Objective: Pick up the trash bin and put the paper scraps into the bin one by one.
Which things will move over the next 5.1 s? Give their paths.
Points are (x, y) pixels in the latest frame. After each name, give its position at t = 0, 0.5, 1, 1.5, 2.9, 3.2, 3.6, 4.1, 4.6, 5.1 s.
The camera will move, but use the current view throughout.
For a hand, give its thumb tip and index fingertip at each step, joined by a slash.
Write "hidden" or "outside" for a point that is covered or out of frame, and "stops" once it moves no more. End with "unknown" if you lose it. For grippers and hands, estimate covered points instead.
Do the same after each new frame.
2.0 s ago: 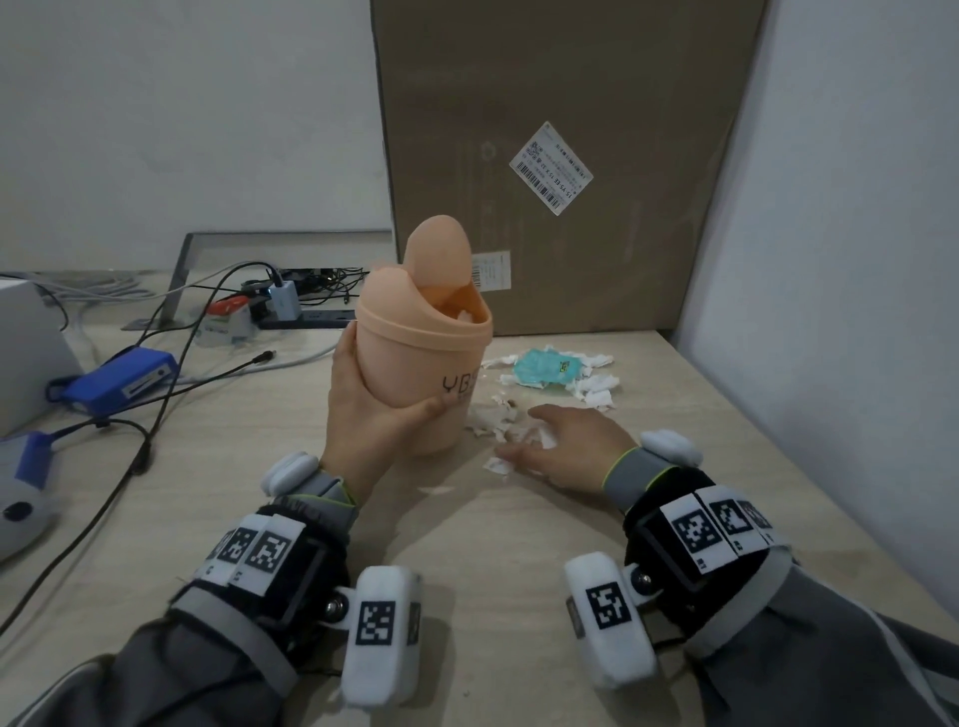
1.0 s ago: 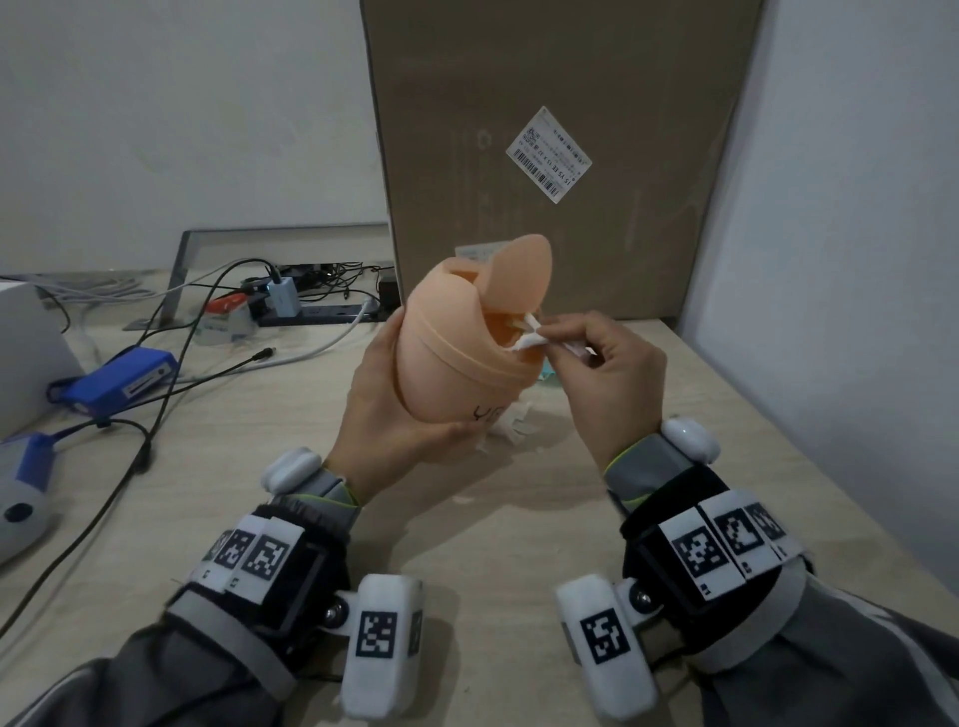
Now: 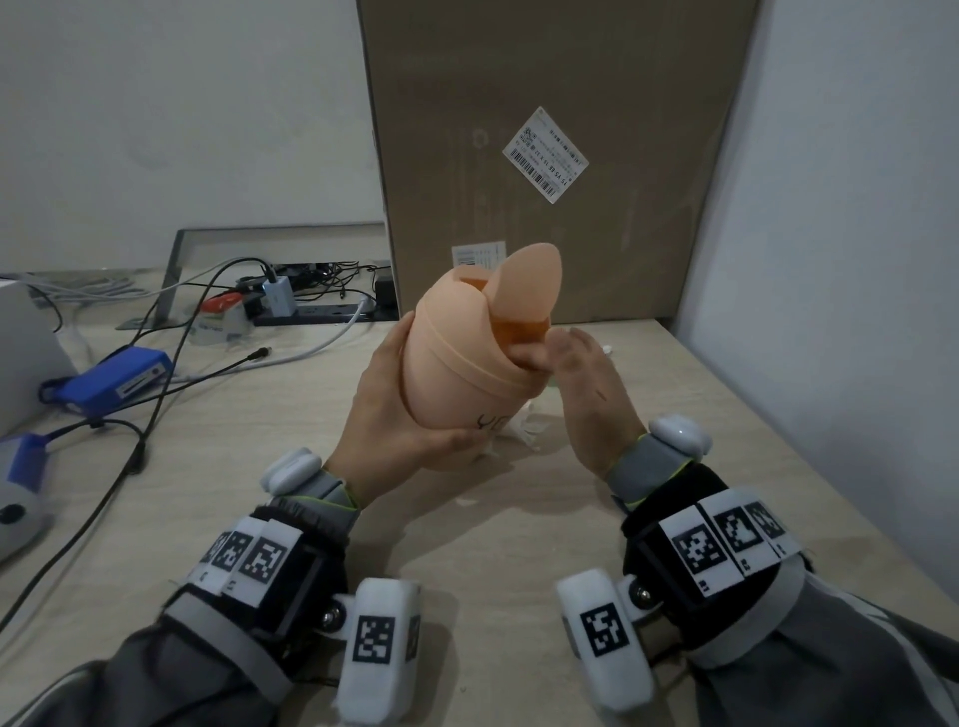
peach swing-lid trash bin: (470, 354) (398, 332) (345, 330) (337, 329) (463, 350) (472, 356) (481, 357) (470, 354) stops
bunch of shredded white paper scraps: (520, 429) (520, 429) (520, 429) (480, 412) (518, 327) (523, 331) (529, 337) (538, 344) (515, 346) hidden
left hand: (483, 434)/(416, 310) (437, 382)/(339, 303) (385, 365)/(288, 320) (381, 360)/(282, 321) (473, 423)/(406, 306) (481, 434)/(424, 309) (488, 436)/(433, 310) (487, 427)/(419, 313) stops
right hand: (560, 329)/(494, 352) (606, 375)/(610, 438) (542, 381)/(545, 388) (464, 435)/(486, 365) (525, 319)/(540, 316) (507, 341)/(497, 327) (515, 325)/(494, 359) (512, 318)/(520, 328) (559, 300)/(561, 284) (518, 319)/(508, 346)

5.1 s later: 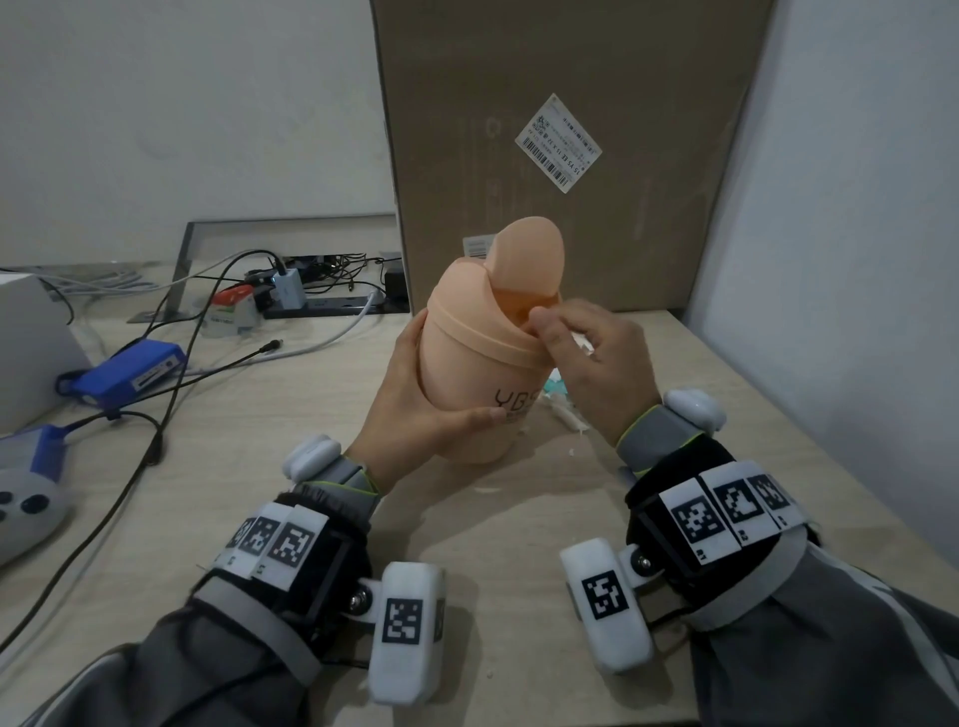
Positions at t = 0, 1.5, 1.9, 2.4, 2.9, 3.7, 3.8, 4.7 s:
peach swing-lid trash bin: (485, 345) (332, 300) (311, 308) (336, 313) (365, 319) (394, 326) (397, 327) (403, 330)
teal and white paper scraps: (554, 385) (554, 385) (554, 385) (554, 385) (554, 385) (554, 385) (554, 385) (560, 366)
left hand: (503, 414)/(434, 305) (369, 339)/(273, 301) (349, 338)/(253, 311) (373, 344)/(280, 308) (396, 354)/(315, 310) (421, 365)/(346, 314) (424, 367)/(348, 313) (430, 367)/(354, 313)
right hand: (540, 308)/(528, 336) (534, 344)/(511, 362) (414, 428)/(412, 394) (506, 412)/(516, 439) (526, 397)/(512, 421) (564, 399)/(543, 414) (573, 383)/(555, 392) (539, 354)/(561, 338)

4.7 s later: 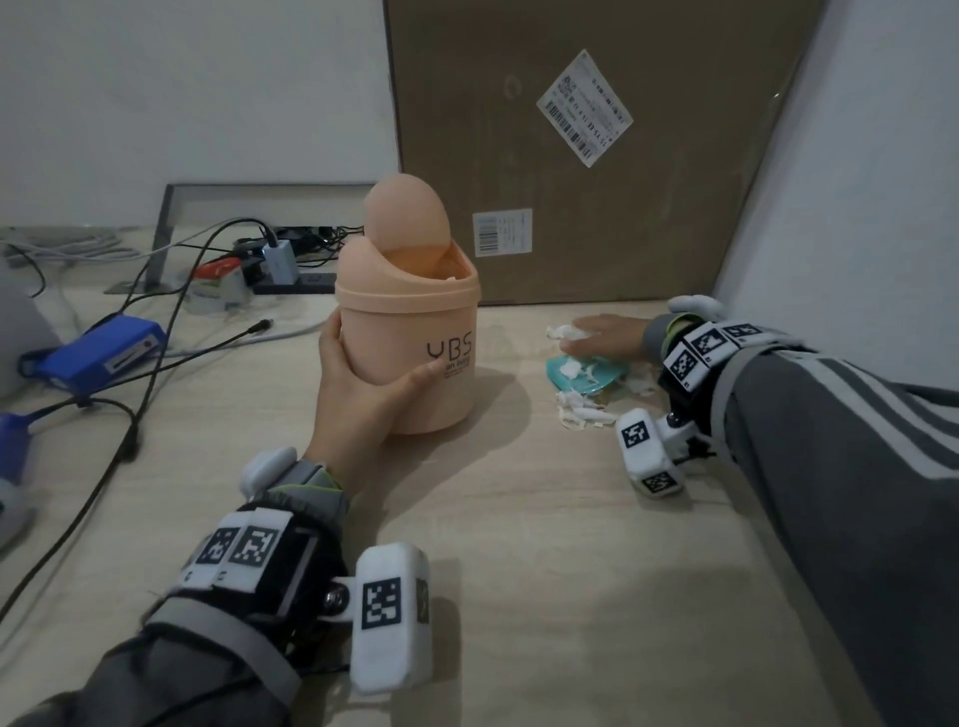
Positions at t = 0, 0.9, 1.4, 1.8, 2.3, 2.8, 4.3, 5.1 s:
peach swing-lid trash bin: (408, 321) (412, 323) (429, 329) (439, 331) (469, 331) (501, 324) (502, 332) (519, 330)
teal and white paper scraps: (586, 372) (599, 416) (598, 411) (612, 400) (634, 353) (593, 300) (585, 322) hidden
left hand: (437, 366)/(352, 299) (443, 372)/(360, 303) (461, 382)/(373, 299) (469, 391)/(380, 297) (502, 394)/(401, 288) (534, 402)/(441, 282) (531, 405)/(437, 283) (538, 412)/(449, 286)
right hand: (553, 347)/(575, 328) (583, 421)/(590, 356) (599, 429)/(600, 401) (611, 413)/(612, 393) (628, 364)/(627, 350) (597, 312)/(597, 281) (588, 343)/(596, 314) (672, 284)/(584, 316)

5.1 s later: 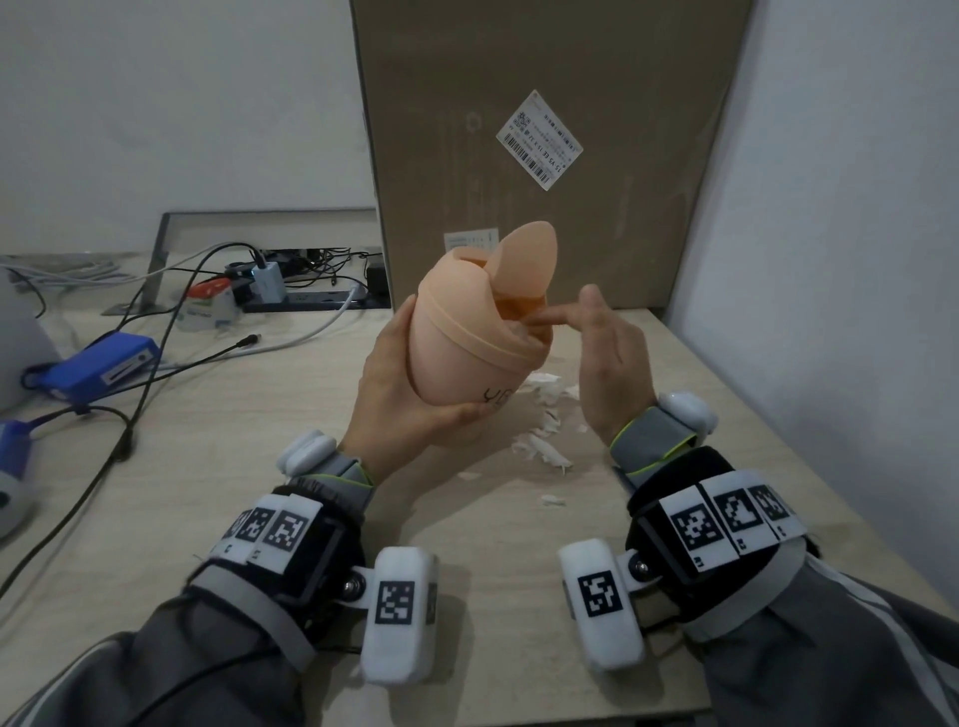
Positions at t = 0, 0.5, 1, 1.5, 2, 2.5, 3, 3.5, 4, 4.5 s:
peach swing-lid trash bin: (474, 331) (480, 337) (443, 330) (440, 333) (443, 334) (444, 335) (450, 333) (488, 337) stops
small clump of white paper scraps: (542, 432) (542, 432) (542, 432) (542, 432) (539, 434) (541, 453) (538, 424) (545, 333) hidden hidden
left hand: (490, 401)/(414, 295) (490, 410)/(423, 296) (473, 383)/(383, 295) (468, 385)/(380, 300) (468, 387)/(383, 299) (470, 389)/(383, 300) (474, 390)/(389, 298) (499, 412)/(429, 297) stops
right hand: (594, 285)/(528, 316) (543, 312)/(500, 329) (642, 351)/(628, 401) (594, 346)/(583, 381) (538, 360)/(517, 404) (526, 495)/(519, 425) (547, 418)/(542, 406) (559, 328)/(561, 318) (596, 313)/(528, 328) (592, 324)/(538, 346)

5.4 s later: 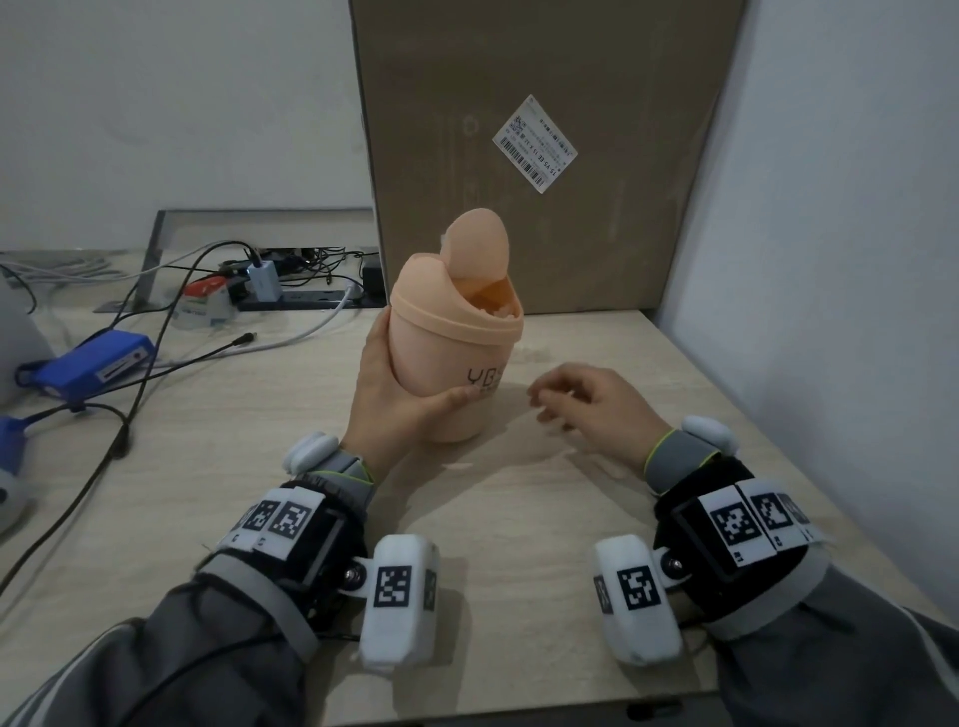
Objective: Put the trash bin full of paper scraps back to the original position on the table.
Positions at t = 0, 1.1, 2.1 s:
peach swing-lid trash bin: (454, 337) (503, 354) (615, 278)
left hand: (479, 391)/(400, 299) (501, 411)/(448, 311) (612, 306)/(591, 273)
right hand: (539, 390)/(528, 395) (527, 345)/(562, 256) (671, 254)/(648, 260)

